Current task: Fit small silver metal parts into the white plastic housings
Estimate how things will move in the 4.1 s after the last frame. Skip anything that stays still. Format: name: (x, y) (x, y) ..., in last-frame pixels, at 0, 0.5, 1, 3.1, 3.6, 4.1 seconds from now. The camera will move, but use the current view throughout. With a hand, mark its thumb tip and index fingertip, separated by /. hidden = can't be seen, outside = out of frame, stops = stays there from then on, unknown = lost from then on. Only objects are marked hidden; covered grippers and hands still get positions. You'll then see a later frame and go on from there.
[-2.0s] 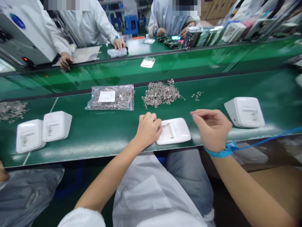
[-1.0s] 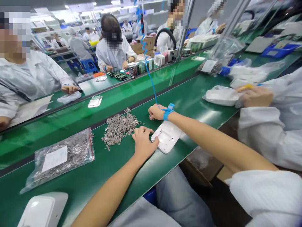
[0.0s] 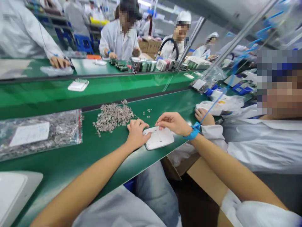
white plastic housing: (159, 137) (155, 141) (157, 141) (30, 215) (37, 177) (37, 177)
left hand: (150, 134)/(149, 130) (148, 132)/(150, 132) (149, 133)/(149, 134) outside (132, 122)/(133, 120) (144, 117)/(147, 119)
right hand: (156, 126)/(157, 125) (153, 133)/(153, 135) (151, 132)/(152, 133) unknown

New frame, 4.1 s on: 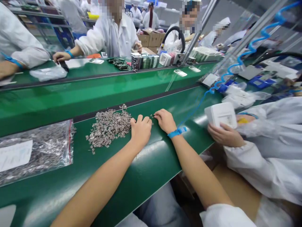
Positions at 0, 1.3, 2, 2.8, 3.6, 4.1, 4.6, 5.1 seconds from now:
white plastic housing: (221, 117) (188, 129) (183, 138) (181, 139) (179, 139) (177, 140) (155, 171) outside
left hand: (147, 124)/(150, 125) (190, 139)/(189, 138) (175, 137)/(171, 133) (175, 134)/(171, 134) (175, 134)/(170, 135) (172, 134)/(168, 134) (140, 170)/(136, 166) outside
right hand: (156, 115)/(153, 116) (220, 137)/(215, 134) (175, 131)/(177, 131) (183, 138)/(177, 137) (183, 139)/(177, 138) (180, 138)/(174, 137) (182, 121)/(176, 122) (153, 109)/(150, 110)

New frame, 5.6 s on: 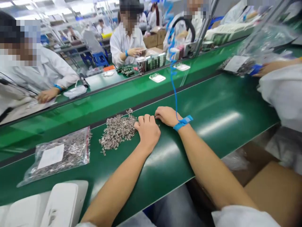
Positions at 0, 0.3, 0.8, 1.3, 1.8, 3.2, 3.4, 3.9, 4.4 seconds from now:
small silver metal part: hidden hidden (155, 103) (148, 113) (148, 114) (151, 115) (151, 114) (150, 115) hidden
left hand: (153, 125)/(154, 121) (151, 127)/(153, 125) (151, 118)/(153, 119) (147, 115)/(145, 113) (149, 116)/(148, 114) (150, 116)/(148, 114) (152, 117)/(150, 114) (151, 119)/(151, 117) (149, 120)/(149, 120)
right hand: (156, 117)/(156, 118) (157, 108)/(157, 110) (155, 104)/(154, 102) (149, 109)/(152, 109) (152, 113)/(148, 115) (150, 115)/(153, 114) (151, 113)/(151, 112) (150, 112)/(153, 115) (148, 118)/(154, 124)

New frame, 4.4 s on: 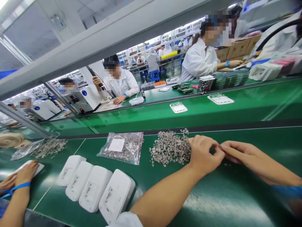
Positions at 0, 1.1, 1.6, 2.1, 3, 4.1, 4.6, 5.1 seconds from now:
left hand: (217, 149)/(218, 149) (217, 143)/(216, 142) (228, 148)/(227, 146) outside outside/(291, 201) outside/(291, 204) outside/(290, 203) outside/(286, 200)
right hand: (219, 146)/(227, 158) (223, 143)/(218, 143) outside unknown

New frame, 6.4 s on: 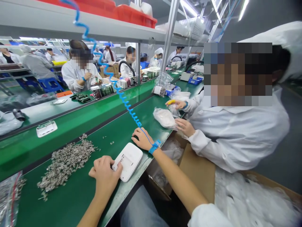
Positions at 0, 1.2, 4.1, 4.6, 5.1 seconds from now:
white plastic housing: (127, 161) (130, 164) hidden hidden outside
left hand: (117, 162)/(114, 166) (120, 170)/(115, 168) unknown
right hand: (132, 138)/(133, 137) (132, 142)/(133, 142) (132, 139)/(133, 140) (112, 146)/(111, 146) (115, 137)/(112, 140)

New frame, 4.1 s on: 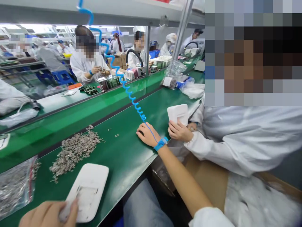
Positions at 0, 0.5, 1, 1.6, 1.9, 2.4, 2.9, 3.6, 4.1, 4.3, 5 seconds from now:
white plastic housing: (178, 115) (178, 115) (178, 115) (154, 126) (145, 138) (140, 146) (140, 144) (139, 144) (140, 145) (137, 146) outside
right hand: (137, 133)/(138, 133) (117, 138)/(116, 138) (119, 129)/(116, 132) (167, 132)/(166, 133) (145, 123)/(144, 122) (134, 138)/(134, 140) (136, 142)/(134, 140) (138, 141)/(135, 142) (137, 141)/(135, 143) (137, 142)/(137, 144) outside

